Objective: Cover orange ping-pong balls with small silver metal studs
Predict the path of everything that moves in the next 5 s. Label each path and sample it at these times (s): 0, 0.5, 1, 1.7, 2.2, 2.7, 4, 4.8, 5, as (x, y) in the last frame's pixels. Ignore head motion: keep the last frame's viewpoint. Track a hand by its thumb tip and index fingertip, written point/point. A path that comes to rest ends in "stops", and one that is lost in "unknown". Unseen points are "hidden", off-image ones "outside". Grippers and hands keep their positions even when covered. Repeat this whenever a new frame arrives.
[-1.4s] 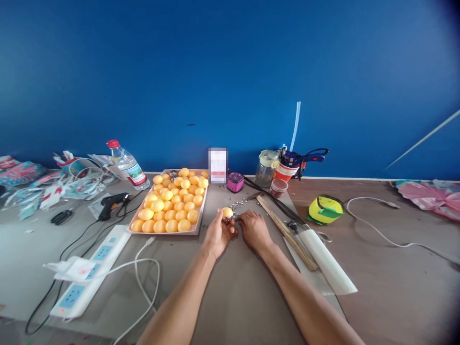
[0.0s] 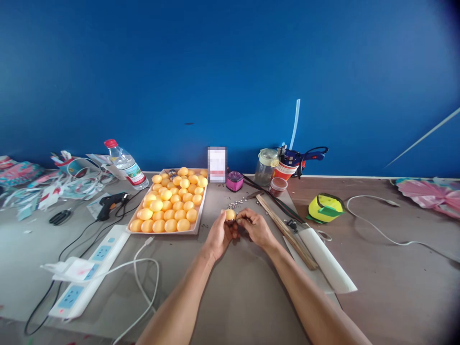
right hand: (239, 220)/(238, 222) (240, 221)/(241, 221) (238, 222)/(242, 222) (247, 215)/(247, 214) (243, 227)/(243, 221) (246, 220)/(245, 223) (241, 217)/(242, 217) stops

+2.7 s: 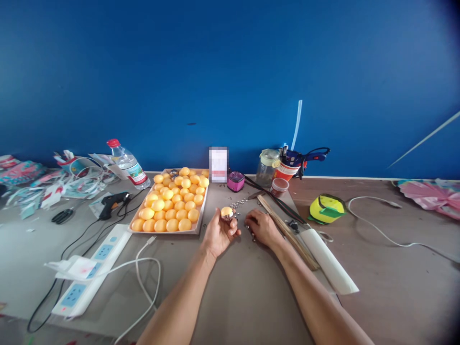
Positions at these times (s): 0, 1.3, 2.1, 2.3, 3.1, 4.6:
left hand: (219, 207)/(235, 212) (229, 212)/(235, 213) (224, 207)/(234, 215) (227, 209)/(235, 213) stops
right hand: (248, 220)/(247, 223) (243, 217)/(243, 217) (243, 218)/(243, 217) (243, 218)/(242, 217) (237, 219)/(239, 220) (247, 212)/(247, 214)

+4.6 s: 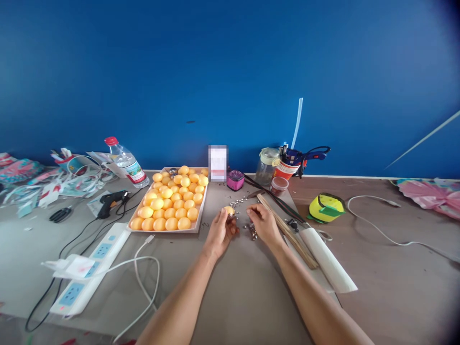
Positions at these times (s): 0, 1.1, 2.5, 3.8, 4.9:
orange ping-pong ball with silver studs: (229, 212) (228, 212) (222, 209) (213, 208) (214, 208)
pile of small silver studs: (239, 205) (239, 205) (236, 210) (230, 214) (241, 226)
left hand: (227, 208)/(231, 216) (223, 207)/(230, 215) (221, 209)/(225, 206) (212, 205)/(215, 207) (211, 205)/(216, 207)
right hand: (247, 211)/(246, 213) (250, 220)/(248, 223) (242, 214)/(241, 206) (228, 215)/(230, 198) (257, 213)/(259, 205)

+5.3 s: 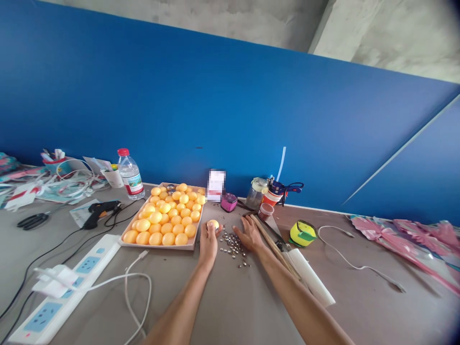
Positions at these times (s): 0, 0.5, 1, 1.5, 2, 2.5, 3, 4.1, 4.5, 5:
orange ping-pong ball with silver studs: (213, 226) (214, 226) (212, 225) (212, 225) (213, 226) (212, 225) (214, 225) (221, 227) stops
pile of small silver studs: (234, 245) (232, 247) (231, 247) (232, 247) (231, 247) (234, 246) (254, 240) stops
left hand: (211, 222)/(215, 224) (212, 222)/(215, 225) (210, 221)/(214, 224) (211, 221)/(214, 225) (211, 221)/(214, 224) (211, 221)/(214, 225) (213, 222)/(215, 226) (219, 222)/(220, 218) stops
right hand: (235, 227)/(240, 218) (227, 237)/(226, 226) (232, 240)/(229, 236) (237, 230)/(238, 224) (238, 231)/(235, 226) (236, 240)/(232, 232) (235, 241)/(232, 241) (239, 235)/(236, 238) (236, 235)/(230, 236) (242, 232)/(234, 226)

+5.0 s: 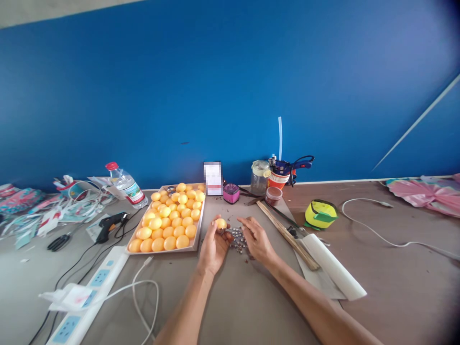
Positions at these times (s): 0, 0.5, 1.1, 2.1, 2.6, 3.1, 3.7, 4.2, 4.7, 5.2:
orange ping-pong ball with silver studs: (221, 225) (224, 224) (226, 225) (229, 225) (230, 226) (229, 226) (229, 227) (230, 228) (222, 225) (225, 226)
left hand: (217, 222)/(221, 215) (222, 223)/(227, 224) (223, 223)/(228, 226) (228, 227)/(230, 223) (229, 228)/(230, 224) (229, 228)/(230, 224) (229, 230)/(228, 225) (231, 230)/(230, 226) (219, 223)/(225, 224) (222, 225)/(227, 225)
right hand: (243, 227)/(234, 221) (242, 228)/(240, 227) (238, 230)/(236, 229) (236, 233)/(235, 235) (236, 233)/(237, 235) (236, 233)/(238, 234) (235, 234)/(236, 235) (235, 230)/(239, 233) (242, 237)/(241, 234) (246, 231)/(243, 233)

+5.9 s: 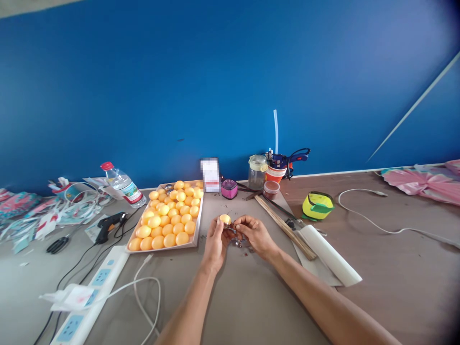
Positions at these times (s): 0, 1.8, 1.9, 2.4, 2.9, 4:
right hand: (235, 225)/(237, 227) (236, 222)/(240, 226) (239, 221)/(239, 224) (241, 230)/(240, 234) (240, 232)/(240, 236) (238, 220)/(241, 225)

